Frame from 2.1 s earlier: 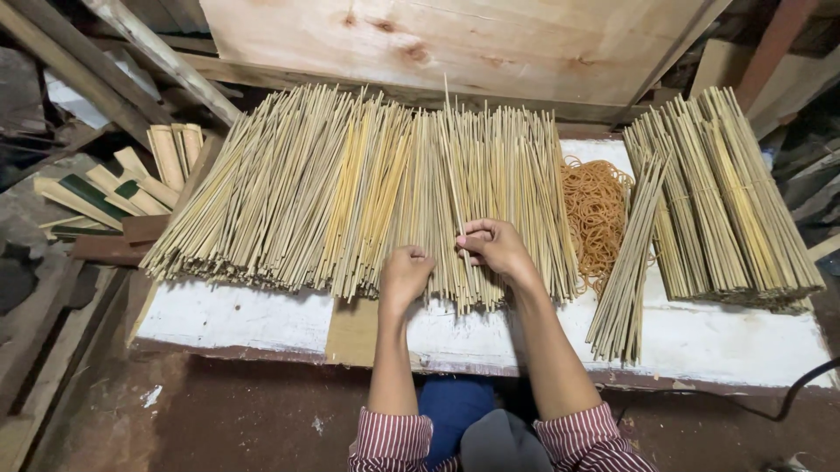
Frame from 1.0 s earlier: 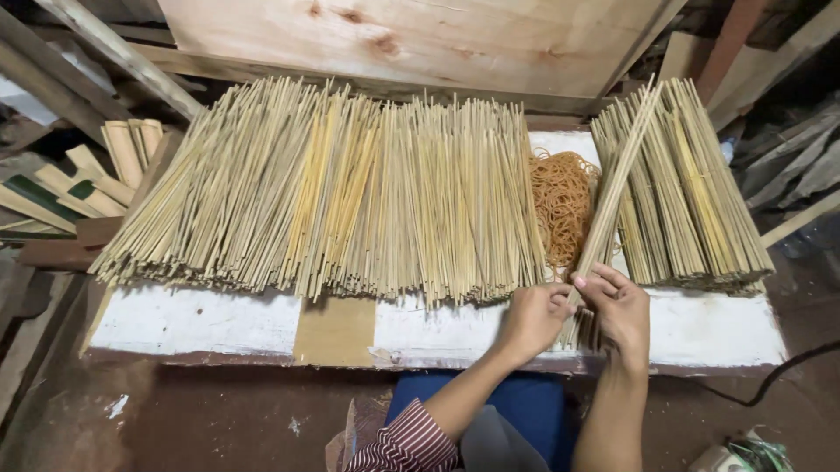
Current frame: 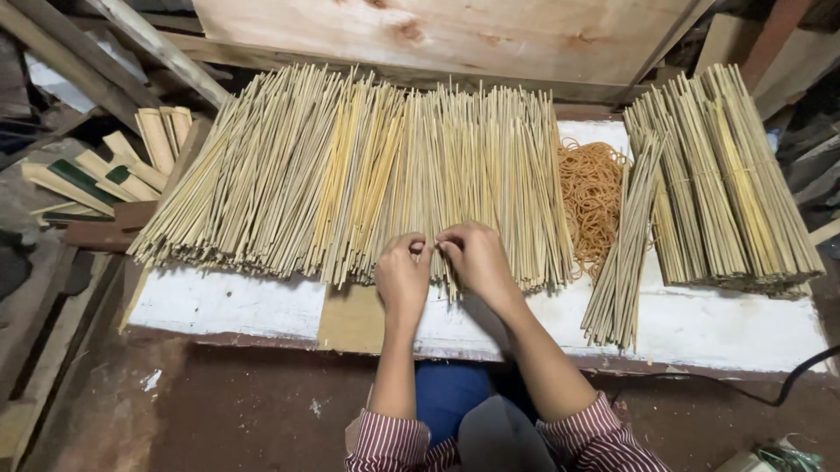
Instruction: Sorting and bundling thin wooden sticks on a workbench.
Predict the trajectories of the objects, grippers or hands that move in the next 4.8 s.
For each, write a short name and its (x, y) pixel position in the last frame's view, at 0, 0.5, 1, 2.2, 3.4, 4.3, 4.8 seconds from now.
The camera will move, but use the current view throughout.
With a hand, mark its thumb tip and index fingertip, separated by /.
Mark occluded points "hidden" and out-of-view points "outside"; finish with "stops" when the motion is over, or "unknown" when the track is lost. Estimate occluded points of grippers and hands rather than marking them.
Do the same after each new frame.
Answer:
small bunch of thin wooden sticks: hidden hidden (435, 196) (440, 191) (444, 195) (616, 187) (627, 225)
left hand: (430, 253)/(424, 243) (419, 251)/(424, 246) (432, 251)/(424, 249) (430, 250)/(425, 247) (441, 249)/(436, 245) (580, 293)/(583, 269) (610, 300)/(607, 276)
right hand: (441, 246)/(437, 240) (442, 242)/(443, 236) (443, 241)/(436, 233) (450, 251)/(456, 227) (452, 246)/(457, 229) (572, 274)/(582, 258) (609, 274)/(618, 264)

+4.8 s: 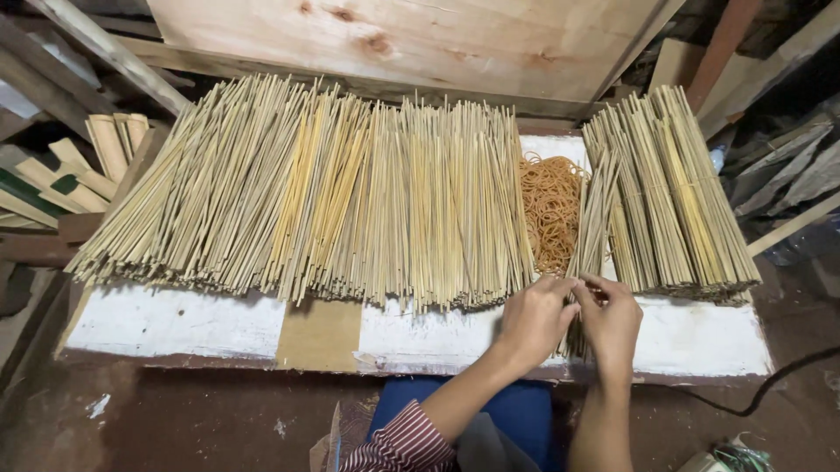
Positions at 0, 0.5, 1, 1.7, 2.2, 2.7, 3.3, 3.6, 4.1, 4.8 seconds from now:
small bunch of thin wooden sticks: hidden hidden hidden hidden (390, 213) (386, 199) (449, 192) (425, 196) (425, 197) (595, 251)
left hand: (576, 313)/(572, 289) (357, 256)/(359, 243) (360, 260)/(353, 250) (360, 259)/(355, 252) (396, 249)/(392, 243) (405, 251)/(405, 253) (395, 264)/(391, 262) (388, 264)/(387, 258) (387, 263)/(387, 257) (566, 308)/(574, 308)
right hand: (575, 286)/(583, 276) (392, 260)/(388, 255) (375, 263)/(385, 246) (380, 264)/(396, 268) (413, 253)/(410, 253) (420, 262)/(414, 256) (420, 255)/(419, 247) (416, 267)/(423, 247) (420, 262)/(422, 248) (570, 314)/(580, 295)

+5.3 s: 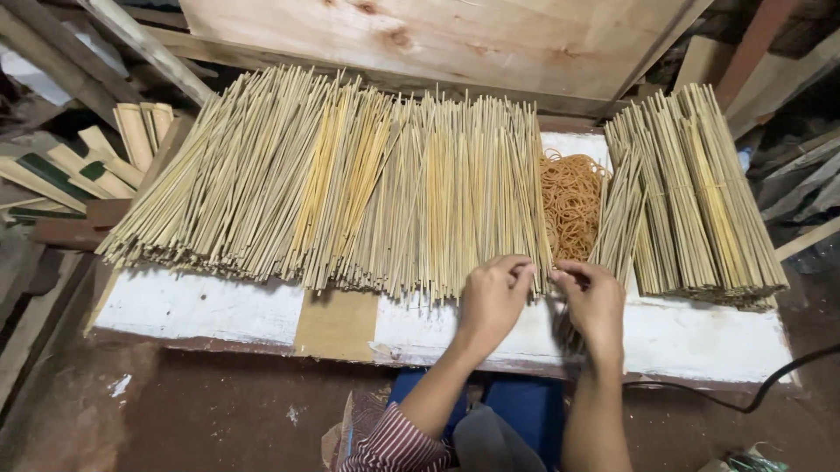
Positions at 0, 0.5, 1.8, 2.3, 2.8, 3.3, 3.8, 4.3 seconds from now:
small bunch of thin wooden sticks: hidden hidden (397, 198) (442, 208) (597, 216) (618, 237) hidden hidden
left hand: (534, 275)/(534, 270) (386, 258)/(380, 249) (382, 255)/(384, 244) (424, 253)/(420, 245) (551, 283)/(552, 262) (590, 281)/(582, 268) (371, 241)/(375, 228) (379, 256)/(375, 251)
right hand: (556, 276)/(559, 266) (401, 258)/(403, 254) (396, 243)/(398, 230) (431, 243)/(436, 234) (559, 277)/(571, 263) (591, 280)/(605, 268) (393, 249)/(388, 244) (390, 247)/(400, 245)

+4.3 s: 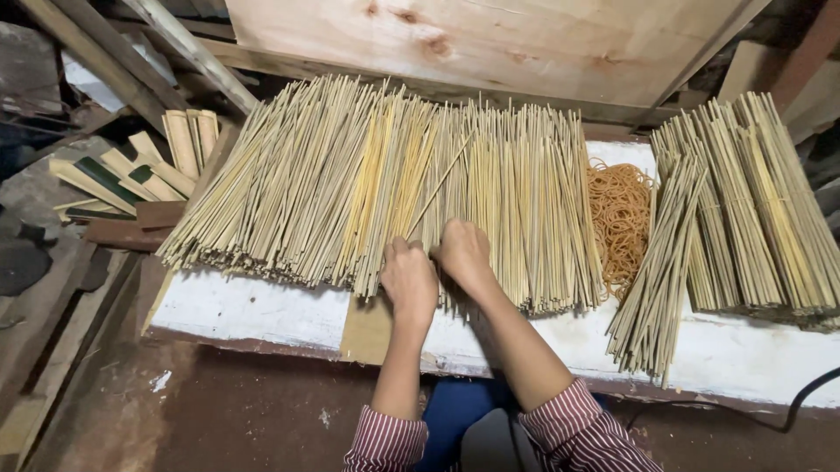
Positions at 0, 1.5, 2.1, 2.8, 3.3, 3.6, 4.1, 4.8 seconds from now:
small bunch of thin wooden sticks: hidden (456, 214) (450, 210) (590, 214) (654, 258) hidden hidden hidden
left hand: (423, 263)/(420, 258) (430, 259)/(433, 260) (435, 256)/(436, 254) (573, 274)/(572, 260) (655, 291)/(642, 277) (460, 252)/(455, 245) (428, 251)/(434, 249) (469, 246)/(468, 249)
right hand: (437, 254)/(446, 252) (460, 253)/(458, 234) (452, 243)/(452, 222) (577, 281)/(589, 264) (646, 289)/(661, 273) (507, 264)/(502, 255) (446, 242)/(448, 237) (480, 233)/(483, 219)

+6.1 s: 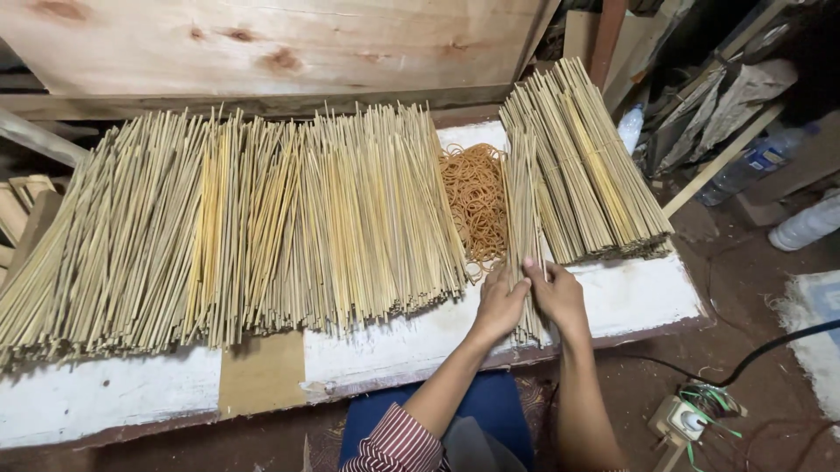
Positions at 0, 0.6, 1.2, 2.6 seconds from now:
left hand: (533, 280)/(512, 265) (512, 294)/(529, 263) (514, 278)/(514, 253) (522, 258)/(527, 262)
right hand: (528, 262)/(538, 270) (518, 255)/(535, 265) (541, 271)/(548, 264) (531, 282)/(526, 265)

